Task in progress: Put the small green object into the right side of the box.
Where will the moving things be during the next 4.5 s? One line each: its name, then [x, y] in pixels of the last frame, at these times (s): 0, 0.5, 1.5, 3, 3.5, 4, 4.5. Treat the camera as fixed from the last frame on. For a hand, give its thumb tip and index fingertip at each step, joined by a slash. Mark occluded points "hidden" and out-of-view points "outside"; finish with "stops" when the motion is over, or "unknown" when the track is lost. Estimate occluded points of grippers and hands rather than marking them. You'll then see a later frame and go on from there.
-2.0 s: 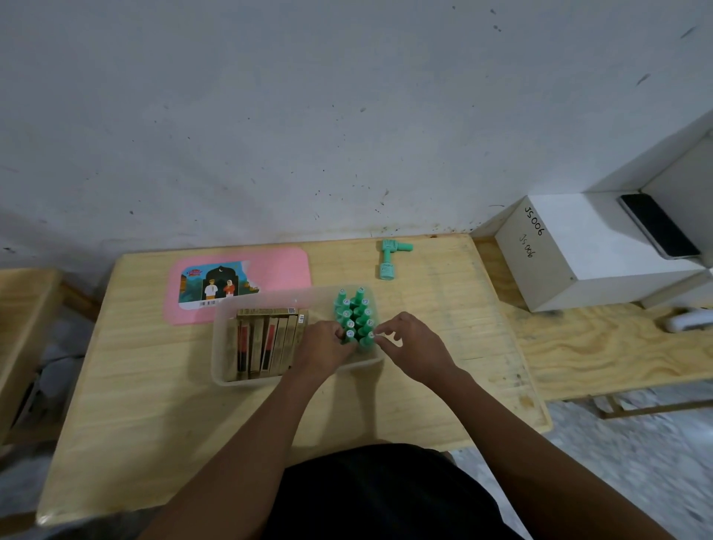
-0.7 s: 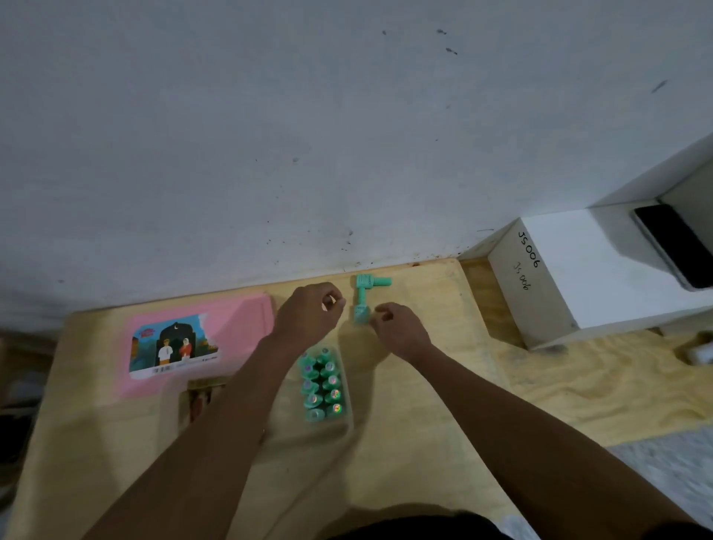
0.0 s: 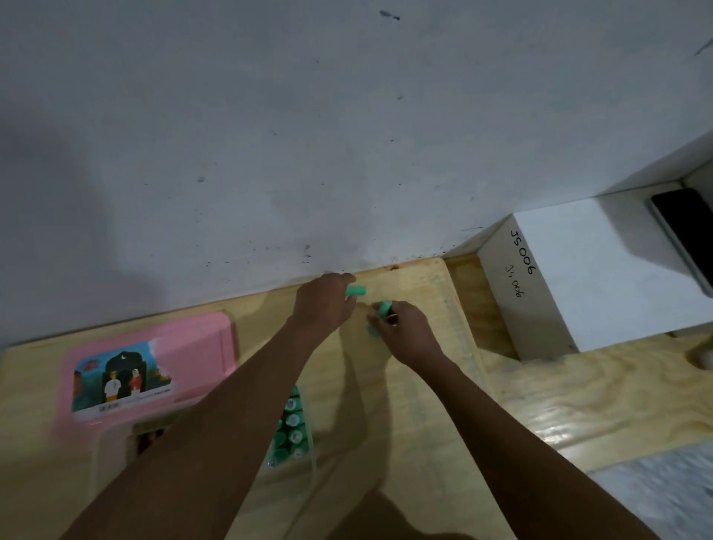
small green tube: [382, 313] [395, 310] [308, 438] [287, 479] [289, 486] [292, 481] [291, 479]
small green tube: [354, 291] [355, 282] [248, 402] [265, 470] [276, 469] stops
left hand: [356, 291]/[354, 273] [358, 278]/[349, 278] [244, 383]/[242, 383] [272, 477]/[248, 490] [286, 479]/[262, 491] [280, 483]/[262, 491] [287, 483]/[266, 486]
right hand: [370, 314]/[376, 314] [395, 302]/[398, 291] [311, 425]/[310, 413] [293, 471]/[296, 453] [299, 484]/[301, 473] [301, 474]/[306, 473] [292, 479]/[304, 469]

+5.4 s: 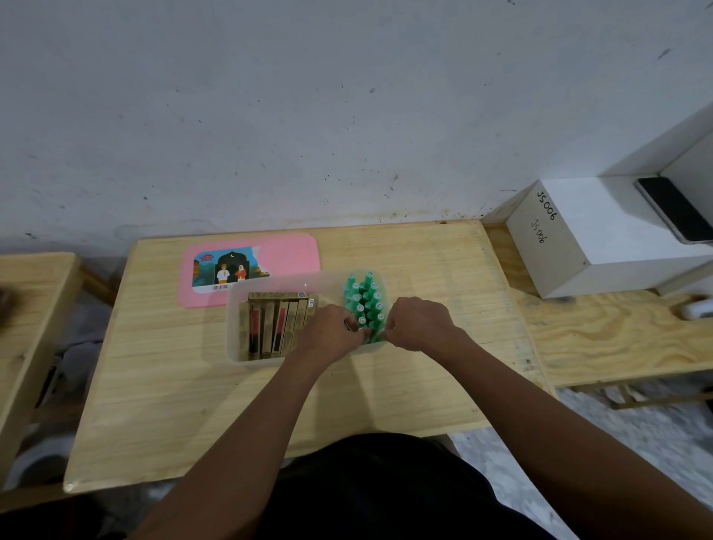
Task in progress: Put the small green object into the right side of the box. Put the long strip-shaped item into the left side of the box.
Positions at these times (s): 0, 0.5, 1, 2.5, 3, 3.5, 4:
left hand: [369, 331]/[358, 335] [369, 334]/[359, 336] [368, 333]/[358, 335] [230, 311]/[234, 321] [233, 310]/[233, 308] stops
right hand: [384, 329]/[393, 323] [394, 325]/[396, 326] [390, 325]/[390, 322] [285, 324]/[280, 328] [272, 308]/[273, 302] [264, 305]/[269, 300] [238, 321]/[262, 337]

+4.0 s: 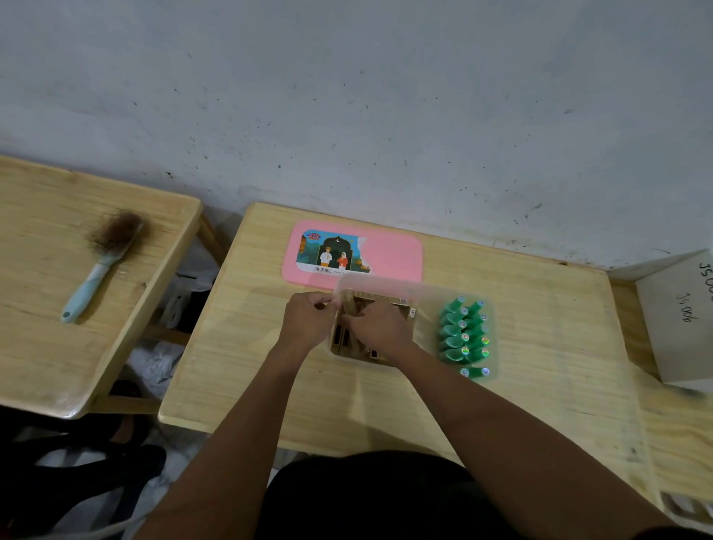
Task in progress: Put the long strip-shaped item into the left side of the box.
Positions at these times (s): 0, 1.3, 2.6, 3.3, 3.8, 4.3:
long gold lipstick carton: hidden hidden [366, 325] [399, 320] [377, 318] [352, 324]
right hand: [339, 312]/[359, 336] [349, 318]/[341, 321] [375, 312]/[381, 317] [406, 312]/[389, 312] [376, 302]/[372, 320] [352, 307]/[359, 329]

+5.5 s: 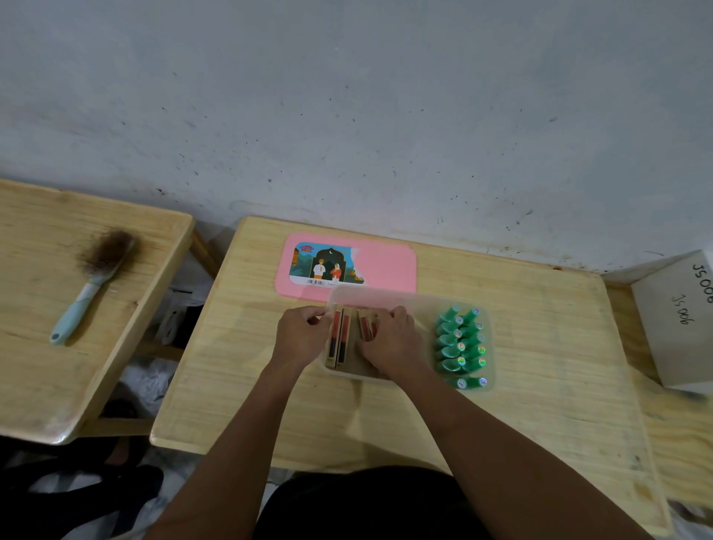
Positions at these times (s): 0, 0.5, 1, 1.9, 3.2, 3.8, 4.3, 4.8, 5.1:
long gold lipstick carton: [365, 327] [377, 321] [369, 328] [354, 339] stops
right hand: [359, 338]/[379, 317] [372, 330]/[378, 332] [363, 334]/[373, 335] [340, 358]/[351, 321] [367, 329]/[361, 333] [398, 347]/[395, 329] [380, 336]/[390, 332] [396, 319]/[383, 319] [390, 324]/[380, 326]

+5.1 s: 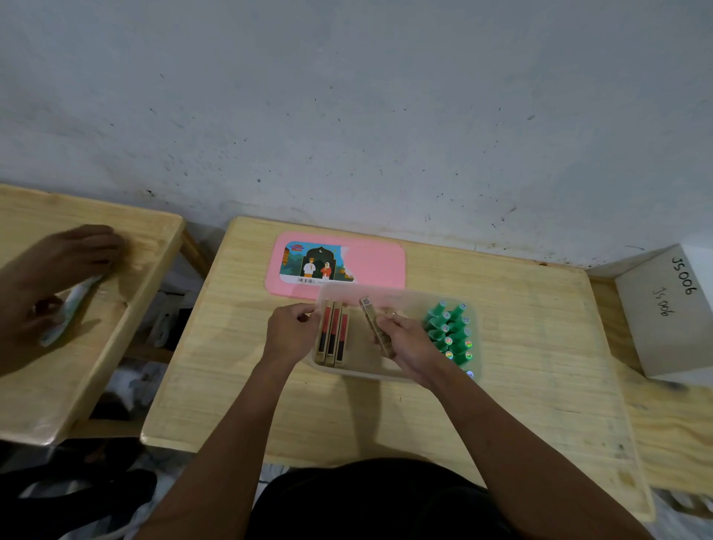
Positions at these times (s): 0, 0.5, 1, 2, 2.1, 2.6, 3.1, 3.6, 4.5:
long gold lipstick carton: [377, 326] [371, 325] [366, 327] [351, 336] stops
long gold lipstick carton: [405, 329] [405, 329] [405, 329] [405, 329] [402, 328] [389, 324] [383, 307] [364, 315] [359, 333]
right hand: [379, 320]/[369, 322] [371, 340]/[373, 327] [361, 334]/[368, 337] [344, 342]/[355, 317] [366, 326]/[372, 309] [387, 332]/[395, 333] [375, 315]/[382, 326] [362, 326]/[358, 328] [349, 330]/[355, 338]

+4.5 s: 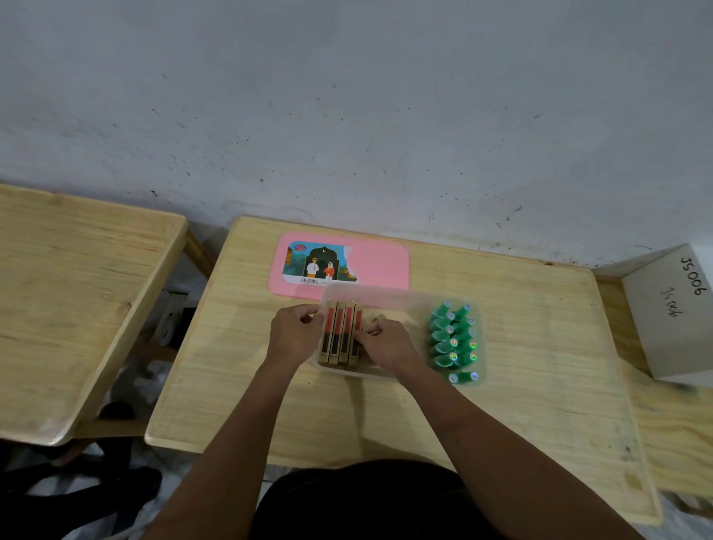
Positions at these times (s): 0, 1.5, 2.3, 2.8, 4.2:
right hand: [352, 330]/[358, 339] [374, 330]/[373, 346] [365, 310]/[357, 300] [363, 311]/[359, 298] [369, 341]/[368, 344]

